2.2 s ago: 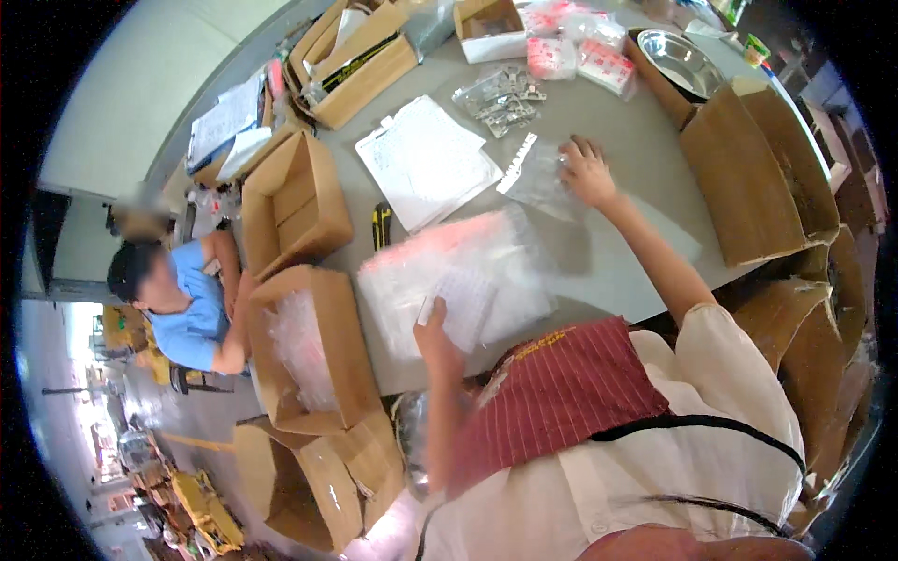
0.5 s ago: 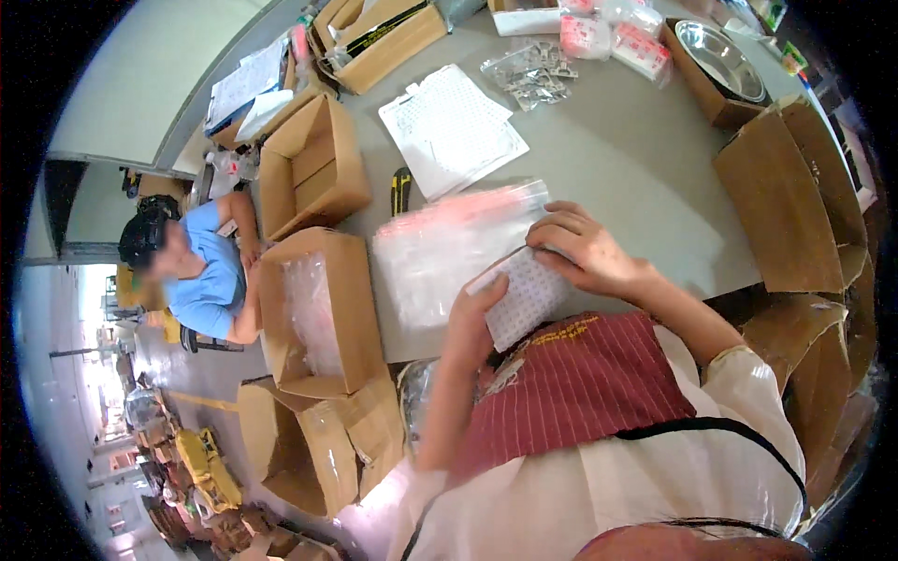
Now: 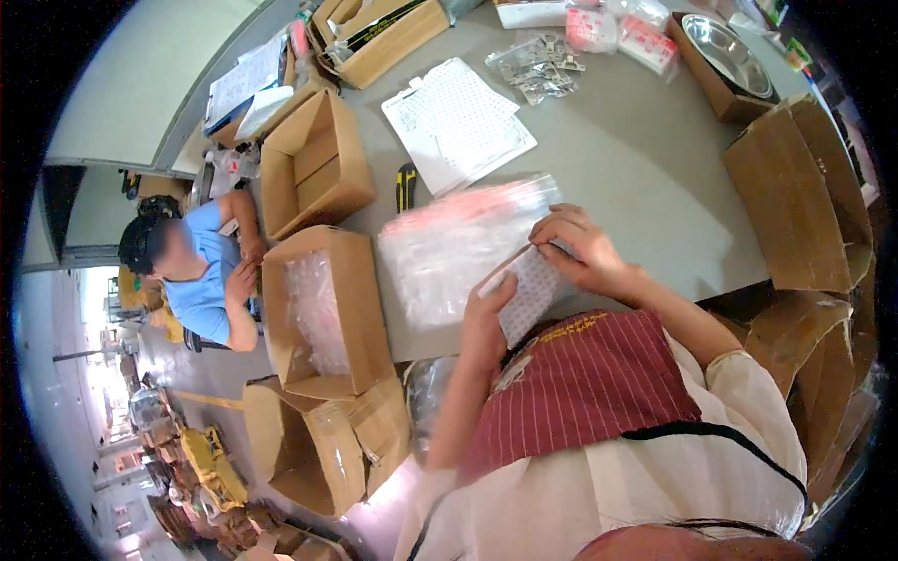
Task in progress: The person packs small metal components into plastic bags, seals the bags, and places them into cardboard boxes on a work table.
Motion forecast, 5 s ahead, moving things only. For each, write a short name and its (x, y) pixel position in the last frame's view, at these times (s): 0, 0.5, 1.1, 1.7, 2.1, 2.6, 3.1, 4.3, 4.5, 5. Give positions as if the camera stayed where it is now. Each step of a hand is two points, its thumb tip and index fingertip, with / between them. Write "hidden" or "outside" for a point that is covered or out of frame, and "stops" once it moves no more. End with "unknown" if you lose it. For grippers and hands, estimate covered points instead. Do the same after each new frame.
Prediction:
white sticker sheet: (523, 293) (513, 302) (477, 294) (525, 290) (528, 291) (523, 294) (473, 286) (437, 289) (440, 291) (452, 267)
small clear zip bag: hidden hidden (570, 195) (573, 106) (573, 106) (573, 106) (573, 106) (565, 110) (567, 110) (828, 138)
left hand: (513, 275)/(523, 257) (485, 285)/(491, 271) (459, 285)/(465, 266) (512, 270)/(526, 244) (504, 271)/(523, 249) (507, 275)/(524, 252) (440, 279)/(454, 264) (407, 287)/(421, 270) (410, 290)/(424, 274) (420, 260)/(437, 247)
right hand: (546, 250)/(544, 243) (544, 229)/(541, 226) (615, 221)/(608, 210) (550, 253)/(546, 236) (549, 252)/(546, 238) (549, 246)/(547, 244) (563, 248)/(559, 241) (576, 103)/(576, 99) (592, 122)/(592, 113) unknown

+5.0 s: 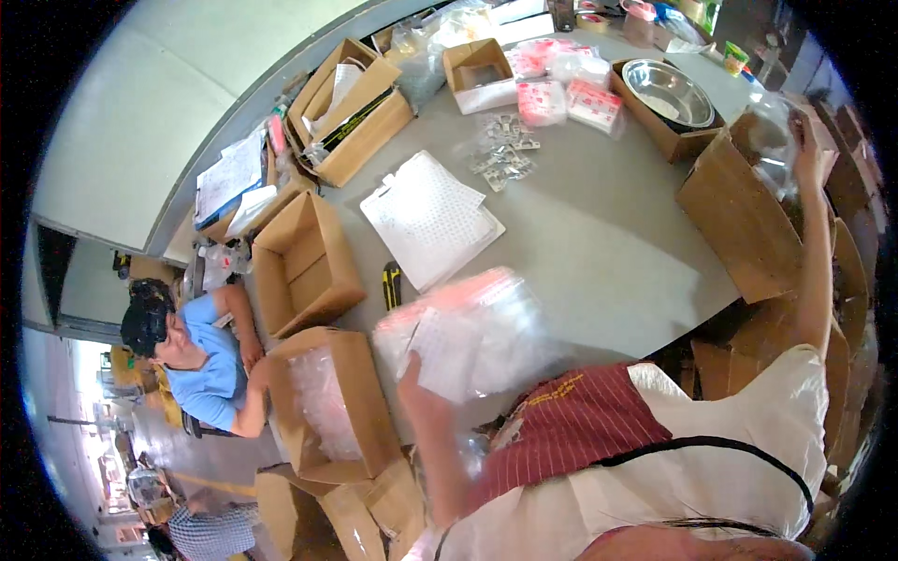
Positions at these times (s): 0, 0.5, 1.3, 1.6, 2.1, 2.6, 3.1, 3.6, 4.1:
white sticker sheet: (442, 356) (477, 331) (441, 383) (470, 339) (478, 333) (493, 331) (518, 320) (520, 344) (522, 351)
clear bag of metal parts: (502, 151) (502, 151) (502, 151) (502, 151) (503, 172) (581, 260) (586, 281) stops
left hand: (413, 354)/(426, 339) (451, 325)/(461, 315) (418, 383)/(424, 368) (435, 330)/(446, 314) (448, 330)/(459, 324) (460, 322)/(472, 312) (486, 309)/(498, 285) (488, 326)/(504, 306) (484, 327)/(507, 320)
right hand: (789, 126)/(792, 113) (743, 132)/(740, 113) (709, 284)/(700, 268) (556, 198)/(546, 183) (508, 189)/(515, 146) (596, 288)/(604, 254) (770, 470)/(764, 493) (547, 305)/(539, 288) (554, 313)/(550, 298)

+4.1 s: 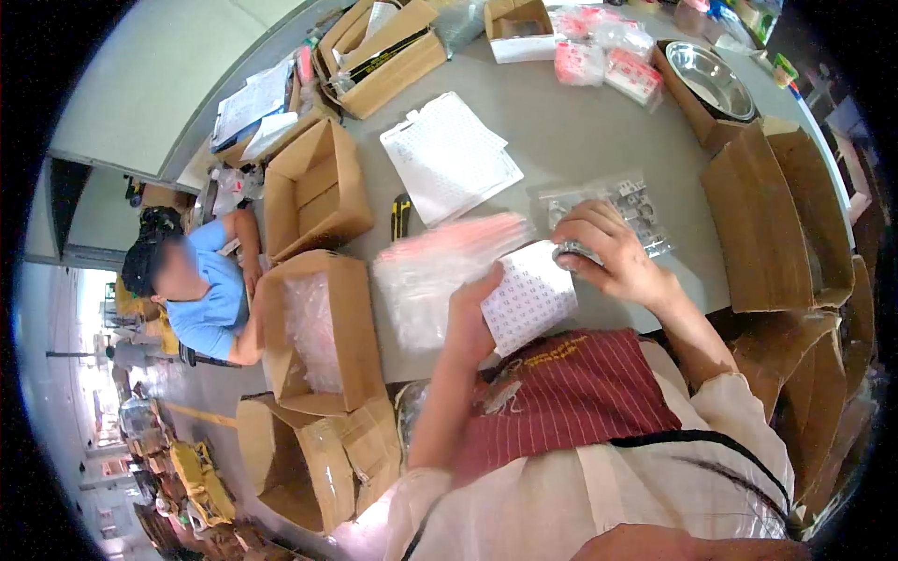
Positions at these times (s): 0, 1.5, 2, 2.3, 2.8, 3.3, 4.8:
white sticker sheet: (528, 296) (535, 298) (535, 300) (508, 289) (468, 298) (495, 288) (491, 296)
clear bag of metal parts: (606, 217) (606, 217) (606, 217) (606, 217) (592, 217) (576, 154) (565, 126)
left hand: (492, 265)/(517, 264) (524, 269)/(539, 257) (511, 269)/(526, 267) (479, 269)/(494, 264) (433, 292)/(444, 281) (458, 280)/(478, 271) (451, 289)/(485, 290)
right hand: (568, 261)/(566, 244) (568, 267)/(566, 249) (569, 269)/(569, 260) (590, 225)/(589, 217) (594, 275)/(597, 227) (582, 177)/(585, 145) (511, 244)/(520, 246)

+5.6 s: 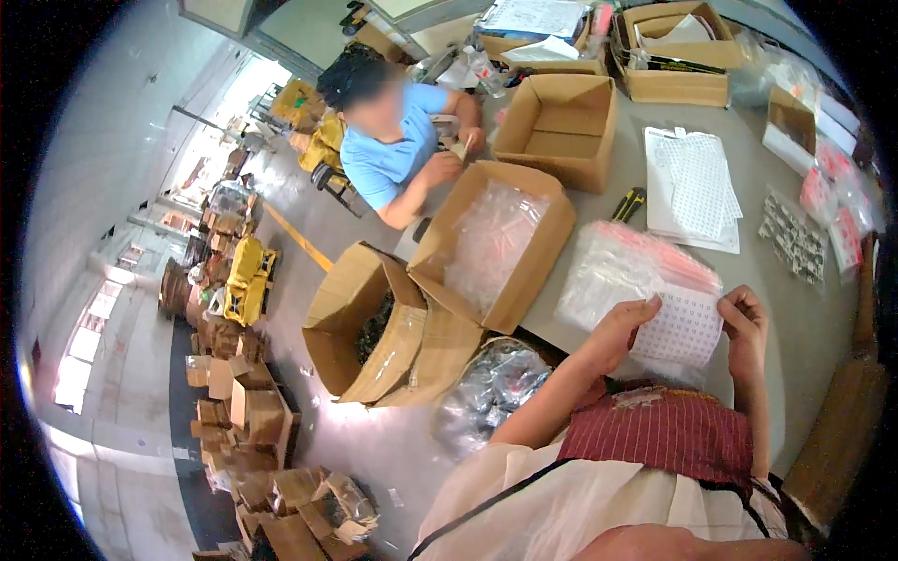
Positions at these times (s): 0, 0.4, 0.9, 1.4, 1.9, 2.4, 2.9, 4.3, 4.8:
white sticker sheet: (681, 325) (679, 338) (675, 329) (670, 344) (669, 348) (660, 361) (660, 360) (660, 352) (659, 342)
left hand: (656, 301)/(672, 312) (666, 334)/(674, 333) (661, 326)/(668, 321) (656, 340)/(665, 333) (656, 329)/(659, 310) (655, 342)/(666, 321) (660, 344)/(659, 331) (646, 326)/(640, 323) (640, 314)/(633, 314)
right hand: (726, 303)/(732, 309) (722, 310)/(730, 318) (715, 318)/(716, 294) (680, 343)/(682, 318) (679, 342)/(683, 329) (674, 351)/(678, 343) (675, 351)/(678, 344) (706, 327)/(704, 321) (690, 334)/(692, 312)

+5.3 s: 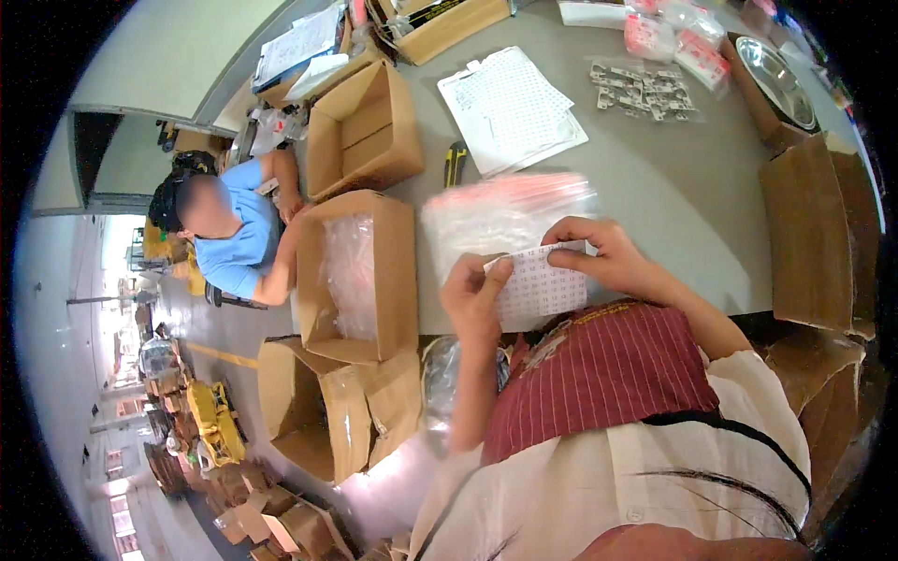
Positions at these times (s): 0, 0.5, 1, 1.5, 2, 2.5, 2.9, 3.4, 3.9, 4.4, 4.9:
white sticker sheet: (540, 282) (537, 279) (543, 282) (542, 280) (539, 278) (504, 275) (459, 293) (461, 292) (475, 292) (514, 291) (530, 282)
small clear zip bag: hidden hidden hidden hidden hidden hidden (615, 202) (631, 207) (677, 178) stops
large clear zip bag: hidden hidden hidden hidden hidden hidden hidden hidden (567, 230) (630, 221) (630, 216)
left hand: (505, 263)/(500, 264) (515, 261)/(509, 251) (528, 260)/(523, 250) (523, 259)/(520, 249) (522, 257)/(519, 248) (478, 263)/(478, 256) (430, 293)/(428, 288) (429, 291)/(427, 283) (451, 281)/(448, 273) (488, 266)/(484, 261) (519, 258)/(515, 250)
right hand: (556, 262)/(549, 248) (553, 250)/(554, 245) (559, 244)/(556, 234) (555, 243)/(551, 234) (557, 243)/(547, 234) (574, 237)/(571, 229) (634, 235)/(634, 224) (633, 233)/(637, 225) (582, 232)/(581, 222) (638, 214)/(647, 205) (540, 253)/(532, 239)

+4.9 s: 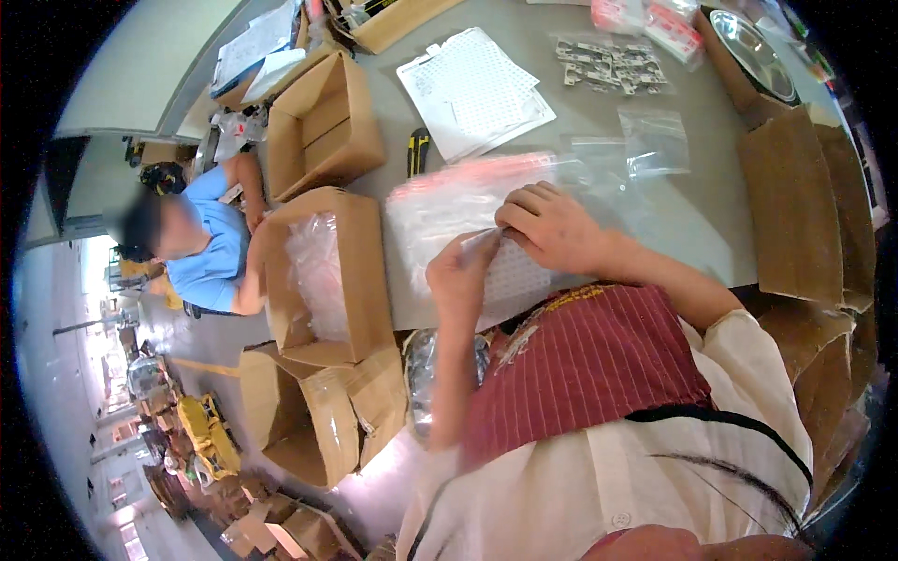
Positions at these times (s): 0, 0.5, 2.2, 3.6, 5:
white sticker sheet: (505, 266) (460, 269) (416, 289) (438, 257) (430, 260)
small clear zip bag: (654, 142) (654, 142) (486, 102) (684, 190) (611, 151)
left hand: (492, 242)/(487, 234) (429, 253)/(426, 250) (391, 295)/(394, 288) (400, 260)/(404, 248) (397, 268)/(403, 256)
right hand: (513, 235)/(504, 221) (546, 192)/(543, 185) (515, 94)/(512, 95) (698, 198)/(695, 166) (637, 169)/(627, 154)

